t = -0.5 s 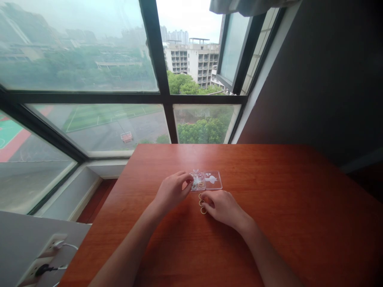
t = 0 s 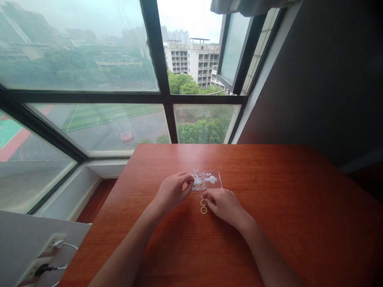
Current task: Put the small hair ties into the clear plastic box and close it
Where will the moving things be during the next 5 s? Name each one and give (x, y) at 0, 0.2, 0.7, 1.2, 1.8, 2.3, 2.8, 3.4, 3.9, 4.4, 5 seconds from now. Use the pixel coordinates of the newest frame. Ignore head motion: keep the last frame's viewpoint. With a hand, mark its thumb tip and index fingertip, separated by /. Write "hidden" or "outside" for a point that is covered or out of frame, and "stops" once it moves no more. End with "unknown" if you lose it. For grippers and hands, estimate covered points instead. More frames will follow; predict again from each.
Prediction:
small yellow hair tie: (203, 203) (203, 203) (203, 203) (203, 203) (203, 203) (203, 203) (205, 206) (205, 187) (202, 183) hidden hidden
small yellow hair tie: (204, 210) (204, 210) (204, 210) (204, 210) (204, 210) (204, 210) (204, 210) (204, 210) (204, 210) (205, 214) (206, 198)
left hand: (190, 184)/(193, 186) (190, 185)/(194, 186) (192, 186)/(194, 188) (194, 188)/(196, 190) (204, 194)/(204, 196) (197, 185)/(197, 184) (194, 184)/(197, 185) (201, 192)/(203, 194) (197, 185)/(199, 186) (195, 186)/(198, 186) (198, 188)/(199, 190)
right hand: (208, 199)/(205, 200) (209, 198)/(207, 200) (210, 199)/(208, 199) (211, 201)/(211, 202) (209, 193)/(208, 193) (207, 200)/(205, 201) (207, 204)/(206, 205) (207, 191)/(206, 192) (207, 198)/(205, 199) (208, 211)/(206, 211) (207, 196)/(207, 198)

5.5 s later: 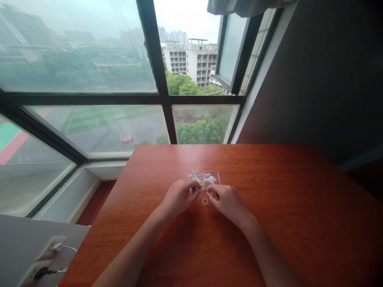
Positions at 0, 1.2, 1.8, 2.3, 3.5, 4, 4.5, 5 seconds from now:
left hand: (198, 191)/(200, 193) (196, 185)/(197, 187) (193, 182)/(190, 170) (195, 192)/(194, 171) (202, 195)/(200, 172) (201, 194)/(199, 172) (202, 195)/(199, 174) (199, 195)/(199, 175)
right hand: (210, 194)/(209, 196) (211, 190)/(209, 191) (221, 182)/(221, 177) (214, 185)/(217, 172) (205, 193)/(199, 184) (205, 193)/(201, 183) (205, 192)/(199, 185) (211, 186)/(204, 176)

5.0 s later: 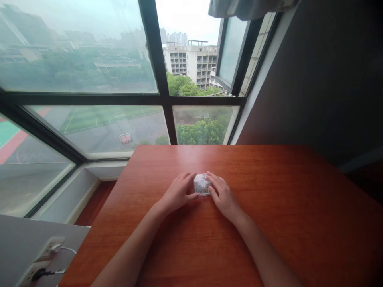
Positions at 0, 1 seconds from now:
clear plastic box with hinged lid: (202, 185) (239, 167)
left hand: (200, 196)/(200, 176) (200, 188)/(200, 179)
right hand: (211, 187)/(205, 176) (235, 173)/(240, 168)

